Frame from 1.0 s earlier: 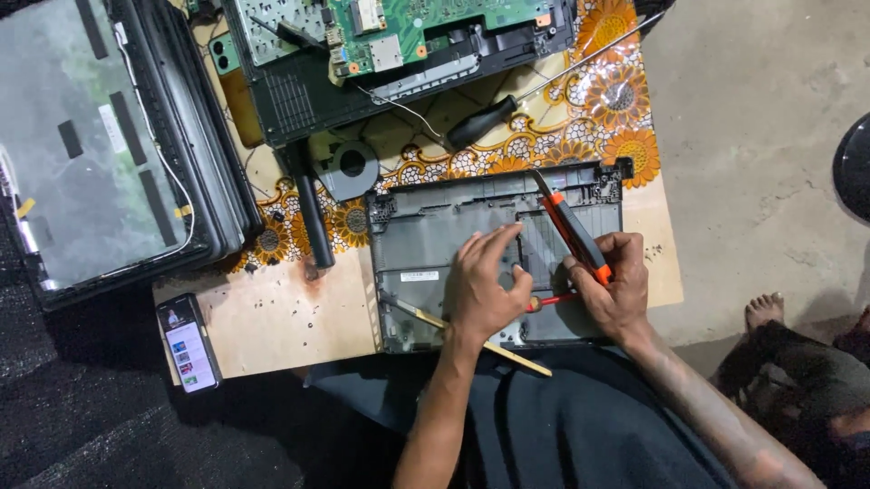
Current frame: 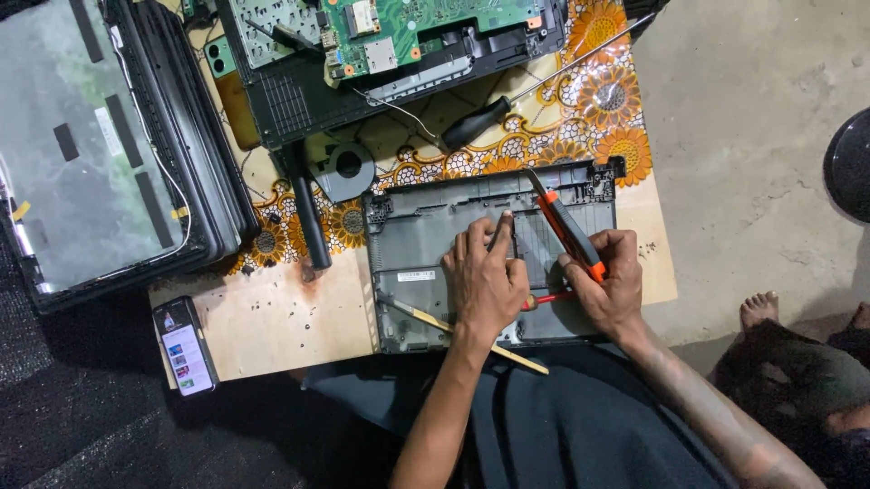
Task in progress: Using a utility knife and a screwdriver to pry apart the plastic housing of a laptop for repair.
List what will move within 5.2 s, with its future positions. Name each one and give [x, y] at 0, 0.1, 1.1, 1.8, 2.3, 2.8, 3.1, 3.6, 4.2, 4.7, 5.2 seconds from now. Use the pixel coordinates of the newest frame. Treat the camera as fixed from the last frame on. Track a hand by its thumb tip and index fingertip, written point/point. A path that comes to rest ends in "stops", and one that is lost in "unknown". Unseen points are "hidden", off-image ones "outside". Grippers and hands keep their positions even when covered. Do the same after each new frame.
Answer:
left hand: [507, 264]/[505, 217] [509, 266]/[506, 214] [504, 215]/[482, 221] [500, 219]/[482, 218] [501, 218]/[481, 219] [501, 219]/[481, 219] [492, 214]/[483, 217] [499, 216]/[483, 219] [499, 217]/[483, 218] [504, 214]/[481, 218] [486, 222]/[486, 216]

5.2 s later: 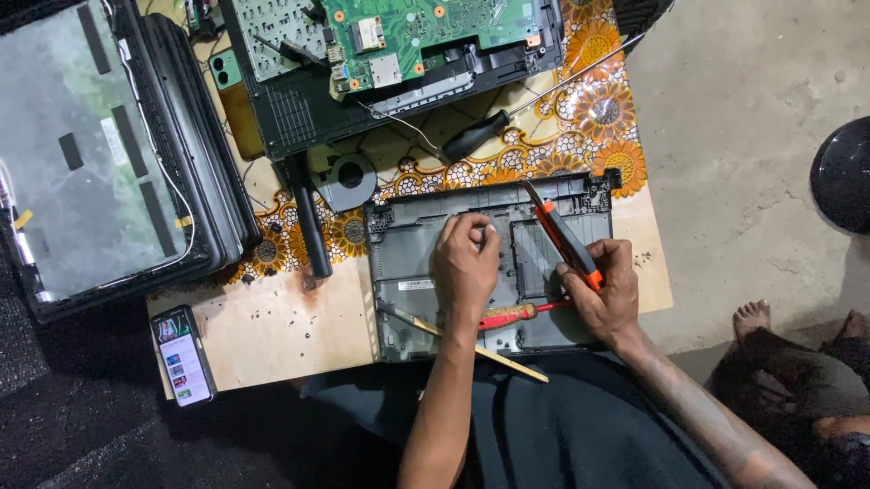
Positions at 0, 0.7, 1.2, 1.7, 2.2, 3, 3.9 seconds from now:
left hand: [487, 232]/[487, 225] [498, 262]/[508, 235] [507, 264]/[508, 224] [505, 266]/[506, 224] [505, 264]/[508, 223] [502, 218]/[467, 187] [502, 219]/[466, 188]

